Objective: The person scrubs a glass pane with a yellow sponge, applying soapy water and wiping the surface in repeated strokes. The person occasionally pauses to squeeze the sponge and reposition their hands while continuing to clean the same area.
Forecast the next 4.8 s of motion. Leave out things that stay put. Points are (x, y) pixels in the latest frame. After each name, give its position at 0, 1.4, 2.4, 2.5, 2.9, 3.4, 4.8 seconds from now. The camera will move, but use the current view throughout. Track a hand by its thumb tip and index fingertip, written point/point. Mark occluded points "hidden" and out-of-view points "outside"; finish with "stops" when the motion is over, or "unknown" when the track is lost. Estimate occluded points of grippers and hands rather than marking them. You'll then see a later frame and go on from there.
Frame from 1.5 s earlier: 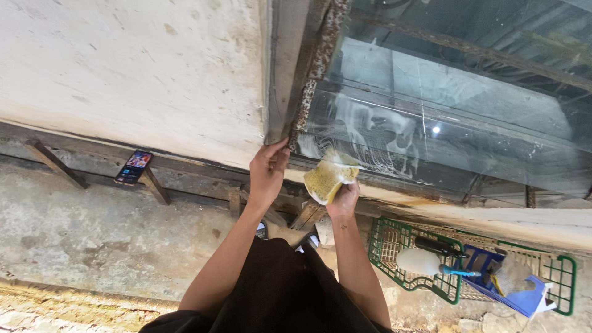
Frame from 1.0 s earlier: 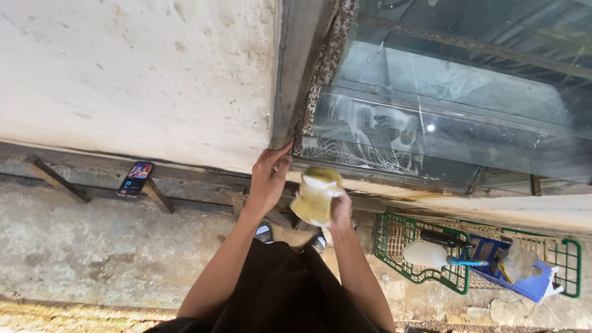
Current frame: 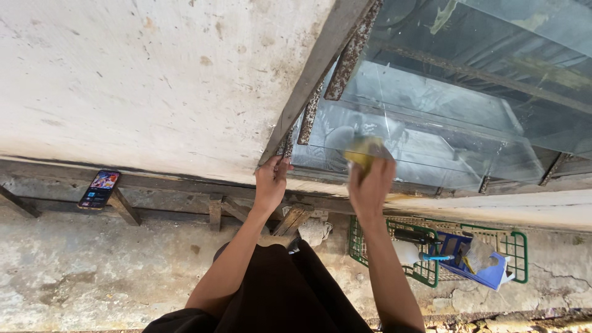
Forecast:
yellow sponge: (364, 154) (343, 124) (355, 139) (359, 155) (361, 142) (341, 158) (368, 178)
left hand: (285, 160)/(289, 160) (284, 154)/(281, 149) (286, 153)/(281, 148) (285, 152)/(281, 148) (281, 154)/(278, 150) (278, 154)/(277, 151) (290, 159)/(289, 154)
right hand: (356, 159)/(374, 142) (346, 144)/(351, 137) (357, 139)/(354, 142) (355, 147)/(350, 138) (353, 151)/(346, 149) (346, 163)/(339, 139) (358, 183)/(382, 156)

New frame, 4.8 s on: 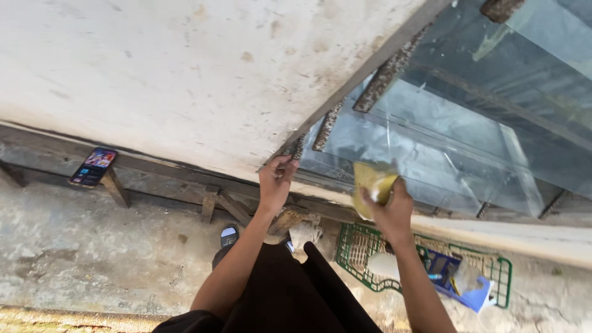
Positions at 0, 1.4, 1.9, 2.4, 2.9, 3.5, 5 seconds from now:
yellow sponge: (372, 188) (383, 142) (343, 177) (333, 128) (321, 151) hidden (336, 163)
right hand: (362, 192)/(387, 167) (363, 149)/(382, 132) (343, 177)/(343, 151) (326, 147)/(333, 129) (317, 150)/(318, 150) (328, 148)/(327, 130) (339, 164)/(333, 149)

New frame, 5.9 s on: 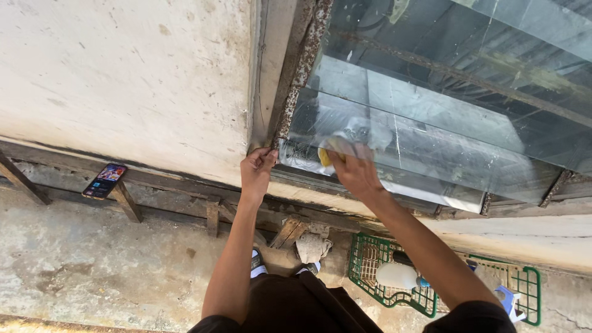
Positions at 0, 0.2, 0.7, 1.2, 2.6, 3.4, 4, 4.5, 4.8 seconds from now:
yellow sponge: (333, 153) (340, 151) (384, 159) (332, 131) (302, 132) (306, 118) (333, 134) (327, 159) (347, 154)
right hand: (335, 152)/(331, 146) (339, 155)/(339, 151) (385, 163)/(399, 143) (334, 125)/(329, 122) (305, 128)/(308, 132) (302, 132)/(308, 138) (322, 136)/(319, 140) (337, 162)/(326, 150) (347, 158)/(342, 141)

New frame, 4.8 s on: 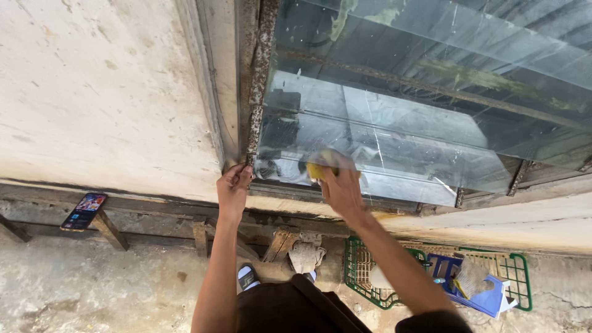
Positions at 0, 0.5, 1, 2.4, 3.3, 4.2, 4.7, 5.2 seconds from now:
yellow sponge: (323, 166) (325, 162) (325, 153) (312, 151) (277, 158) (280, 142) (277, 164) (281, 140)
right hand: (323, 169)/(316, 153) (328, 168)/(339, 139) (318, 174)/(332, 126) (313, 179)/(306, 137) (280, 165)/(276, 140) (277, 161)/(272, 154) (280, 170)/(266, 155) (282, 172)/(275, 158)

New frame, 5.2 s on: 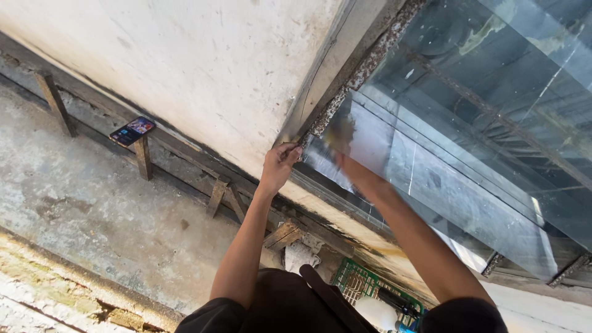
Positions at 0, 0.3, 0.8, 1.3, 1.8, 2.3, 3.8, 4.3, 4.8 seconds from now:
yellow sponge: (339, 135) (357, 147) (353, 167) (337, 141) (387, 166) (374, 169) (340, 156) (338, 135) (319, 153)
right hand: (329, 165)/(325, 150) (341, 159)/(336, 162) (353, 162)/(356, 145) (335, 150)/(335, 133) (384, 158)/(399, 144) (371, 174)/(385, 159) (336, 156)/(334, 155) (335, 148)/(352, 124) (317, 160)/(317, 133)

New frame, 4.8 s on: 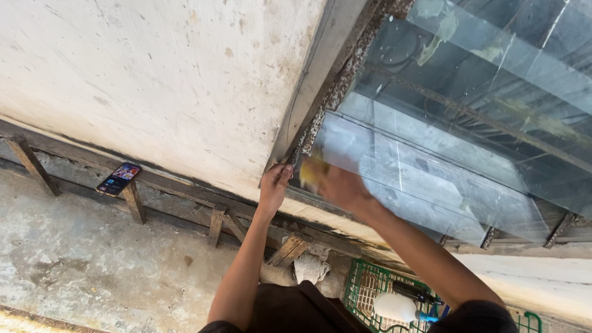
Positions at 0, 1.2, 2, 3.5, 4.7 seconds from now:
yellow sponge: (314, 171) (385, 166) (357, 155) (394, 191) (341, 185)
right hand: (313, 177)/(309, 152) (371, 173)/(385, 156) (342, 169)/(346, 156) (384, 190)/(392, 190) (343, 196)/(338, 171)

